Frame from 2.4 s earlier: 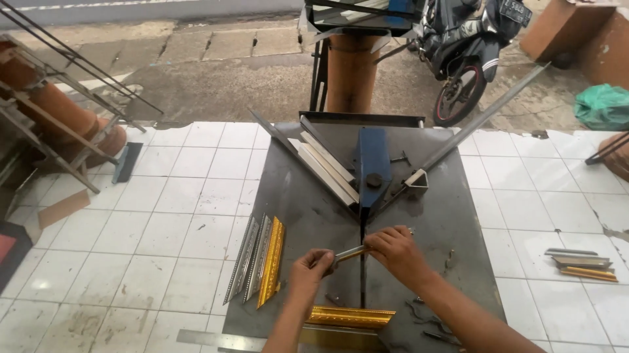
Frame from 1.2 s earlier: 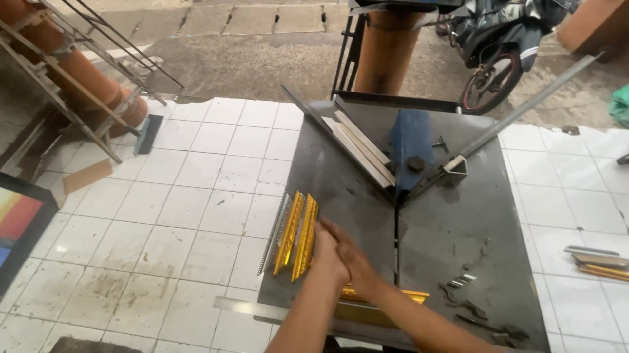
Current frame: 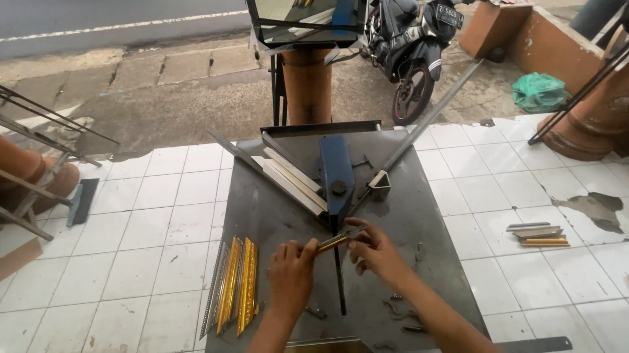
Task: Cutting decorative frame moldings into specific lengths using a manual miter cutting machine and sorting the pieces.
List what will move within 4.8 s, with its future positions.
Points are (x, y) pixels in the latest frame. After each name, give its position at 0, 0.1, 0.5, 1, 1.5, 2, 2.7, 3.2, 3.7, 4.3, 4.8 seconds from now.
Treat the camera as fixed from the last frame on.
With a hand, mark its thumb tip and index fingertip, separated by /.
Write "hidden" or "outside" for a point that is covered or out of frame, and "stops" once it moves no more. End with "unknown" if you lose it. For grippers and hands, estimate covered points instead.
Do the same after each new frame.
gold frame molding: (329, 243) (330, 242) (304, 243) (302, 224) (307, 220) (307, 218) (307, 205) (305, 249) (326, 251) (351, 254) (351, 231)
left hand: (314, 255)/(316, 244) (305, 252)/(314, 241) (306, 251)/(312, 228) (319, 258)/(316, 227) (319, 256)/(319, 226) (314, 252)/(321, 227) (314, 239)/(319, 214) (315, 249)/(318, 242) (334, 253)/(340, 250) (330, 250)/(322, 246) (302, 266)/(301, 241)
right hand: (349, 244)/(344, 222) (355, 239)/(348, 226) (349, 261)/(345, 263) (369, 238)/(372, 230) (369, 242)/(377, 223) (372, 241)/(376, 225) (371, 228)/(373, 211) (374, 246)/(372, 242) (359, 237)/(371, 253) (365, 233)/(363, 244) (348, 253)/(350, 229)

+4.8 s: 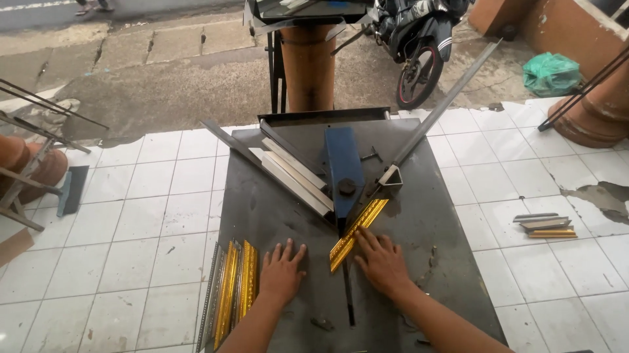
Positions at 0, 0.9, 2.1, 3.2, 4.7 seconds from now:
gold frame molding: (358, 233) (366, 209) (362, 254) (236, 291) (234, 290)
gold frame molding: (327, 348) (327, 348) (327, 348) (325, 315) (320, 243)
left hand: (304, 273)/(304, 245) (303, 258)/(304, 234) (326, 285)/(318, 271) (242, 303)/(223, 298) (293, 250)/(299, 226)
right hand: (355, 258)/(356, 231) (369, 232)/(363, 213) (363, 259)/(374, 253) (311, 332)/(315, 319) (362, 265)/(361, 268)

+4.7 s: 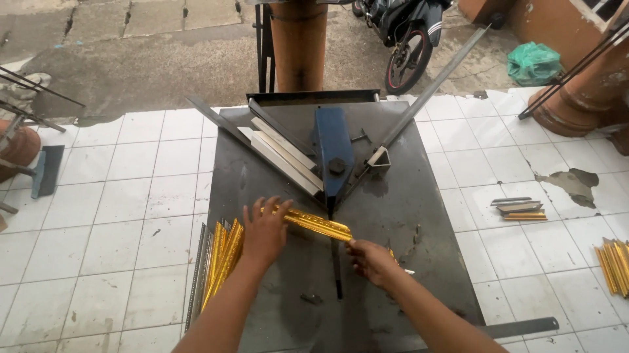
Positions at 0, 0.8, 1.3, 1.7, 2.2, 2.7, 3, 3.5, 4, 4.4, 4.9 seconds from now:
gold frame molding: (309, 223) (295, 209) (299, 205) (300, 205) (300, 202) (297, 180) (298, 200) (298, 237) (306, 234) (320, 246) (350, 213)
left hand: (283, 227)/(289, 203) (314, 248)/(301, 207) (315, 248)/(305, 202) (313, 247)/(307, 203) (309, 230)/(306, 200) (304, 207)/(305, 180) (307, 229)/(305, 200) (300, 255)/(317, 232) (325, 237)/(330, 231) (331, 225)/(331, 223) (296, 245)/(292, 219)
right hand: (350, 241)/(349, 244) (364, 222)/(377, 200) (363, 222)/(376, 200) (363, 223)/(376, 199) (362, 217)/(374, 195) (357, 195)/(369, 174) (362, 217)/(373, 193) (375, 254)/(368, 252) (351, 221)/(353, 221) (361, 214)/(363, 228) (353, 206)/(356, 218)

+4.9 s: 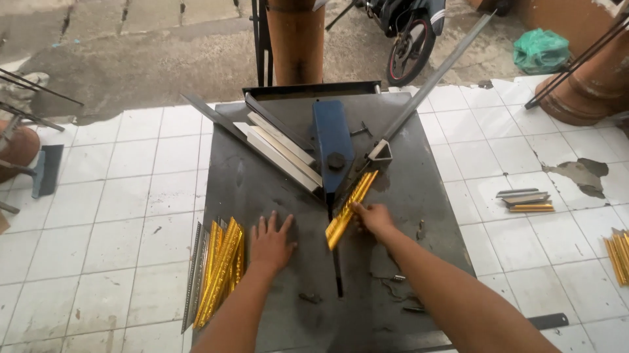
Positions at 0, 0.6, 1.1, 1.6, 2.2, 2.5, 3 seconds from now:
gold frame molding: (351, 209) (355, 198) (356, 196) (354, 182) (355, 181) (360, 207) (286, 251)
left hand: (295, 245)/(290, 217) (294, 246)/(291, 219) (294, 245)/(291, 218) (294, 227)/(291, 202) (293, 228)/(290, 202) (294, 249)/(289, 223) (200, 259)/(184, 261)
right hand: (354, 203)/(357, 215) (351, 220)/(352, 198) (355, 217)/(354, 197) (362, 200)/(352, 184) (361, 203)/(352, 185) (364, 216)/(355, 195) (277, 243)/(283, 247)

